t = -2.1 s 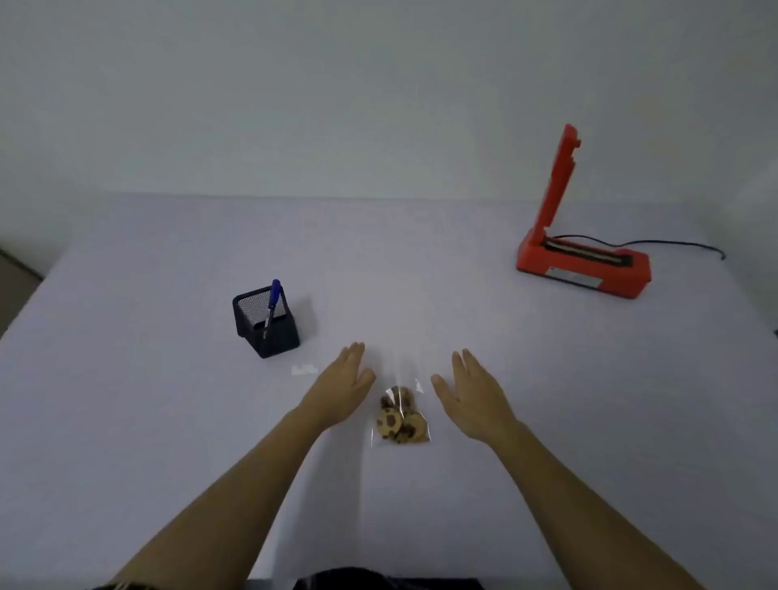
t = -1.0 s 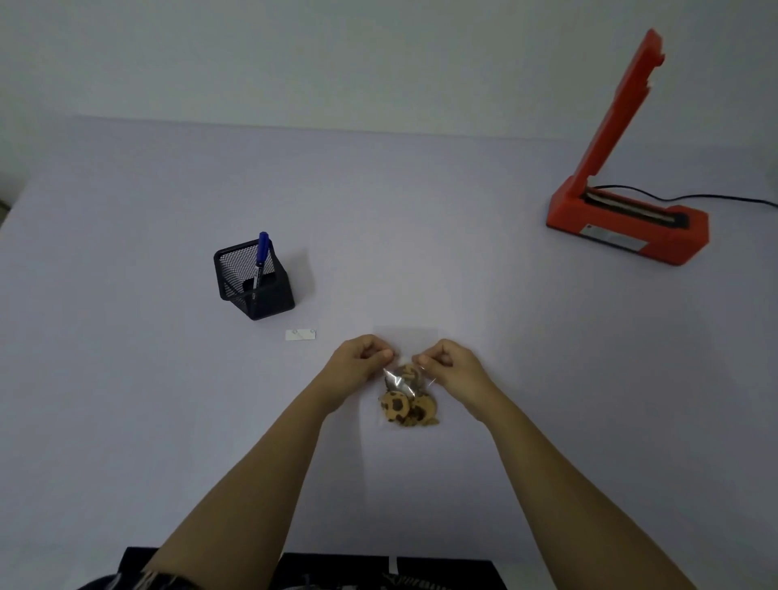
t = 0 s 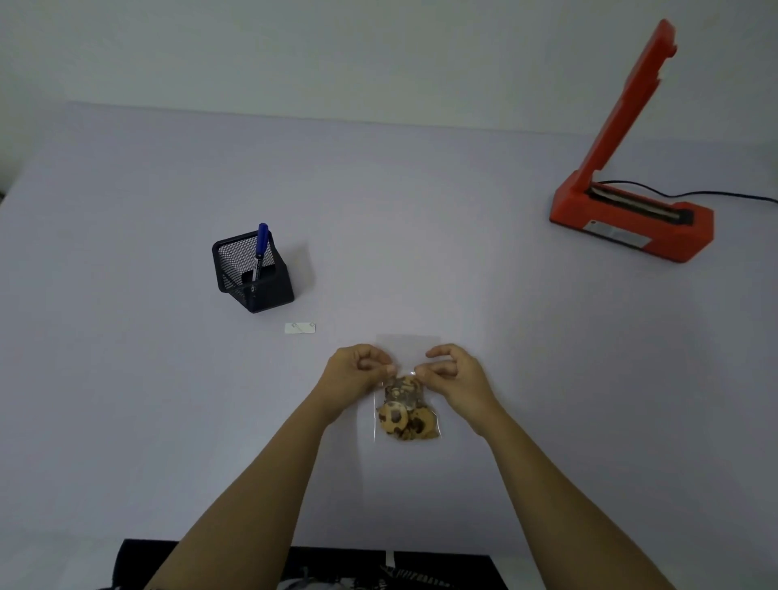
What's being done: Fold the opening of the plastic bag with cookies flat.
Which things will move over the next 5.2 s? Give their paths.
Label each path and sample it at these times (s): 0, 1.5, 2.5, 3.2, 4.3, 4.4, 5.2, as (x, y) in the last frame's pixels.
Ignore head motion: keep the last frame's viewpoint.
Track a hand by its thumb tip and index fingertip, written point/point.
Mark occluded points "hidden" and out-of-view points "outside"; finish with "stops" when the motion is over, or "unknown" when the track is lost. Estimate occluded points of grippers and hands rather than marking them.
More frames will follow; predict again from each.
left hand: (394, 368)/(392, 363) (390, 376)/(396, 352) (380, 381)/(392, 370) (390, 374)/(397, 367) (398, 385)/(404, 354) (400, 385)/(404, 352) (388, 372)/(396, 368)
right hand: (418, 370)/(428, 358) (421, 375)/(423, 360) (431, 372)/(426, 367) (430, 369)/(426, 364) (429, 364)/(425, 343) (429, 366)/(424, 341) (420, 361)/(418, 352)

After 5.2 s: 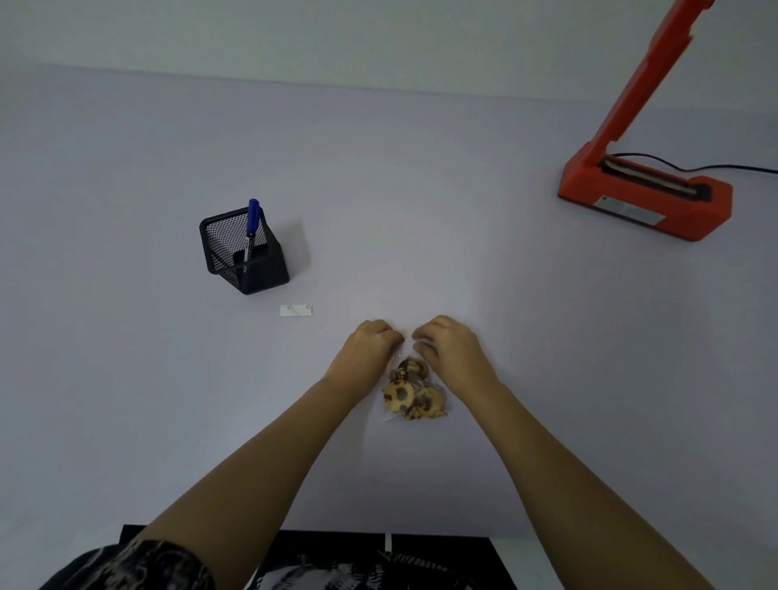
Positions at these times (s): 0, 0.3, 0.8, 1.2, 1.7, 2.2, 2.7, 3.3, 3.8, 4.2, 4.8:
left hand: (384, 353)/(393, 349) (387, 346)/(391, 328) (393, 343)/(392, 338) (390, 347)/(390, 324) (392, 363)/(400, 353) (397, 344)/(393, 344) (386, 352)/(386, 349) (388, 354)/(386, 328) (389, 352)/(391, 325) (384, 361)/(401, 338) (393, 366)/(404, 344)
right hand: (417, 342)/(415, 332) (418, 343)/(426, 309) (420, 345)/(417, 335) (420, 344)/(426, 314) (420, 345)/(417, 340) (417, 349)/(421, 342) (430, 348)/(429, 352) (432, 347)/(427, 326) stops

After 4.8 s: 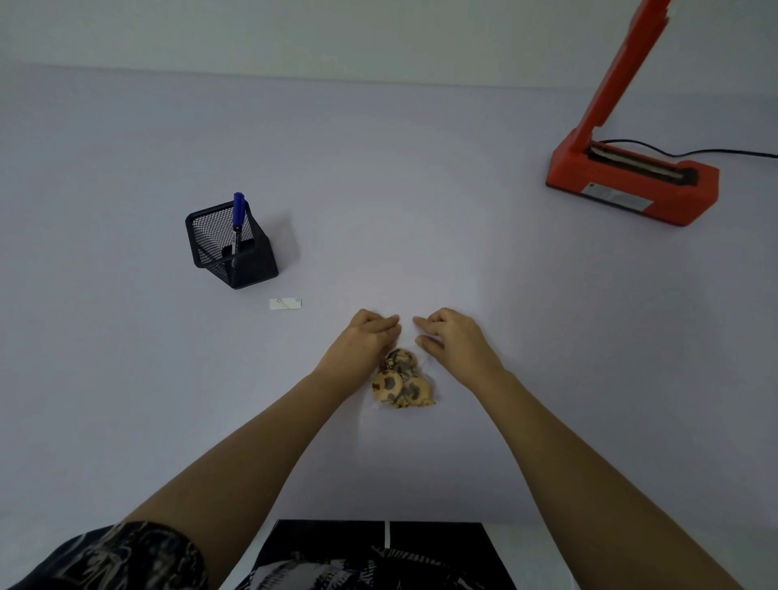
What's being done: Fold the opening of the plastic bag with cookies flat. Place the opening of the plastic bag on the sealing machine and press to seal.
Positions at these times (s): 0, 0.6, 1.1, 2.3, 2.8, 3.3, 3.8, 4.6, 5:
clear plastic bag of cookies: (402, 369) (403, 368) (401, 369) (433, 349) stops
red heat sealing machine: (627, 174) (627, 174) (627, 174) (627, 174) (627, 174) (619, 180) (610, 184) (590, 224) (591, 264)
left hand: (383, 356)/(393, 334) (388, 344)/(387, 325) (391, 341)/(390, 328) (442, 313)/(427, 308) stops
right hand: (420, 337)/(417, 315) (419, 334)/(417, 312) (420, 334)/(420, 316) (617, 227)/(678, 233) (629, 206)/(717, 208) (637, 211)/(695, 218) (631, 222)/(675, 206) (618, 272)/(657, 247) (623, 313)/(664, 282)

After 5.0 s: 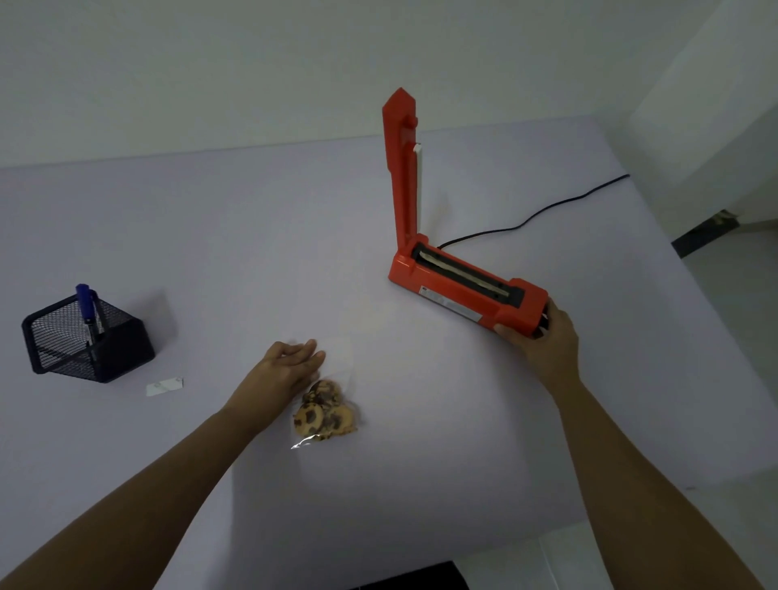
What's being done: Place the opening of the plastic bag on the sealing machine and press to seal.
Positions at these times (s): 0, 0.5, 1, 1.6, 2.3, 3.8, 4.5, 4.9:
clear plastic bag of cookies: (325, 400) (324, 403) (325, 401) (326, 401) (328, 401) (384, 388) (447, 356) (451, 348)
left hand: (317, 362)/(315, 355) (317, 364)/(315, 355) (319, 362)/(316, 356) (318, 372)/(318, 360) (311, 374)/(310, 354) (378, 351)/(385, 338) (438, 324)/(439, 340) (441, 324)/(445, 340)
right hand: (493, 326)/(524, 290) (494, 340)/(547, 306) (354, 359)/(364, 380) (340, 370)/(340, 364) (341, 360)/(348, 364) (420, 363)/(416, 352) (479, 342)/(479, 329) (484, 334)/(485, 320)

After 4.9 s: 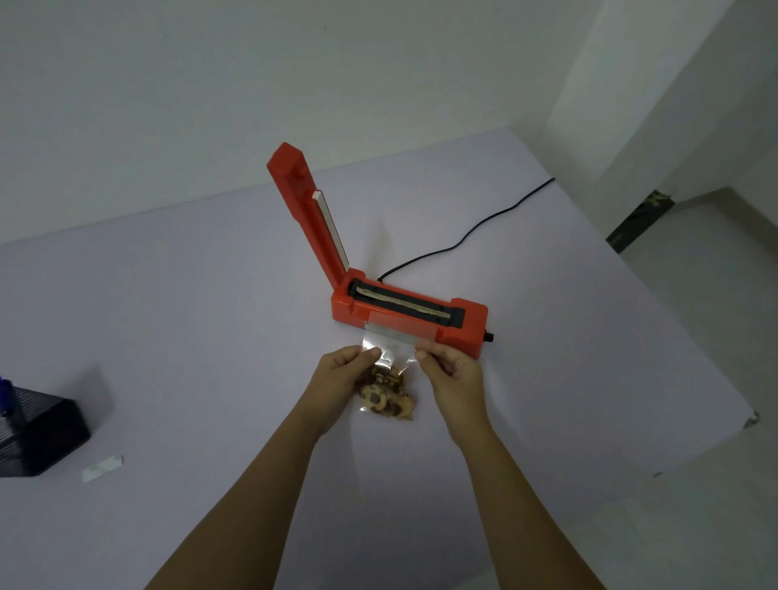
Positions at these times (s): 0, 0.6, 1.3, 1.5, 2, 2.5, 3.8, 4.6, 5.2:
clear plastic bag of cookies: (390, 373) (397, 361) (397, 356) (397, 358) (398, 350) stops
left hand: (377, 351)/(385, 367) (381, 334)/(391, 349) (383, 324)/(390, 336) (383, 322)/(390, 335) (388, 315)/(391, 329) (386, 316)/(390, 334) (401, 336)/(402, 341) stops
right hand: (420, 354)/(418, 341) (443, 316)/(444, 324) (303, 155)/(278, 114) (287, 168)/(266, 144) (341, 172)/(361, 190) (455, 246)/(443, 225) (464, 277)/(472, 259) stops

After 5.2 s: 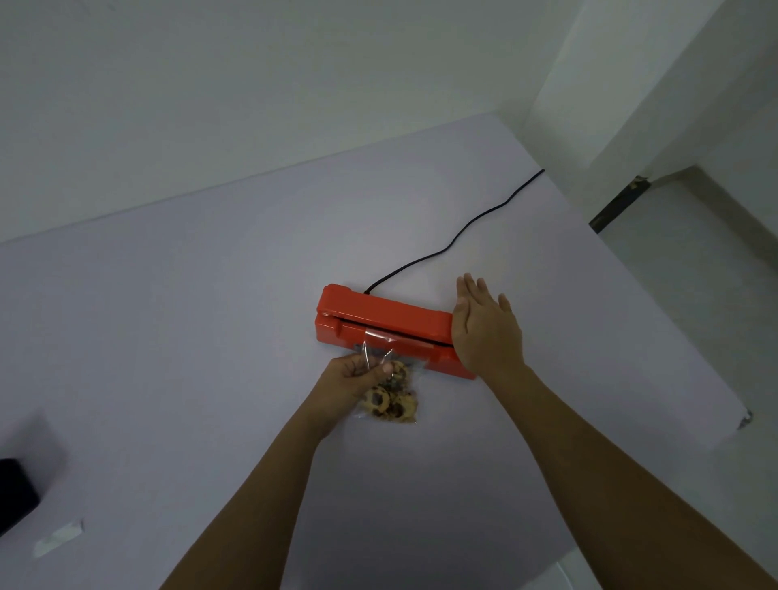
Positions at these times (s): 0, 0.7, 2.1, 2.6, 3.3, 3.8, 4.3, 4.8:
clear plastic bag of cookies: (393, 381) (393, 379) (395, 379) (391, 378) (397, 374) (405, 376) (412, 375) (416, 375)
left hand: (389, 365)/(396, 367) (389, 366)/(395, 368) (395, 367)/(399, 371) (393, 365)/(396, 367) (370, 332)/(375, 351) (378, 326)/(380, 342) (390, 321)/(387, 331) (396, 320)/(394, 334)
right hand: (464, 299)/(467, 276) (464, 301)/(465, 273) (392, 260)/(401, 210) (346, 185)/(362, 141) (443, 370)/(474, 309) stops

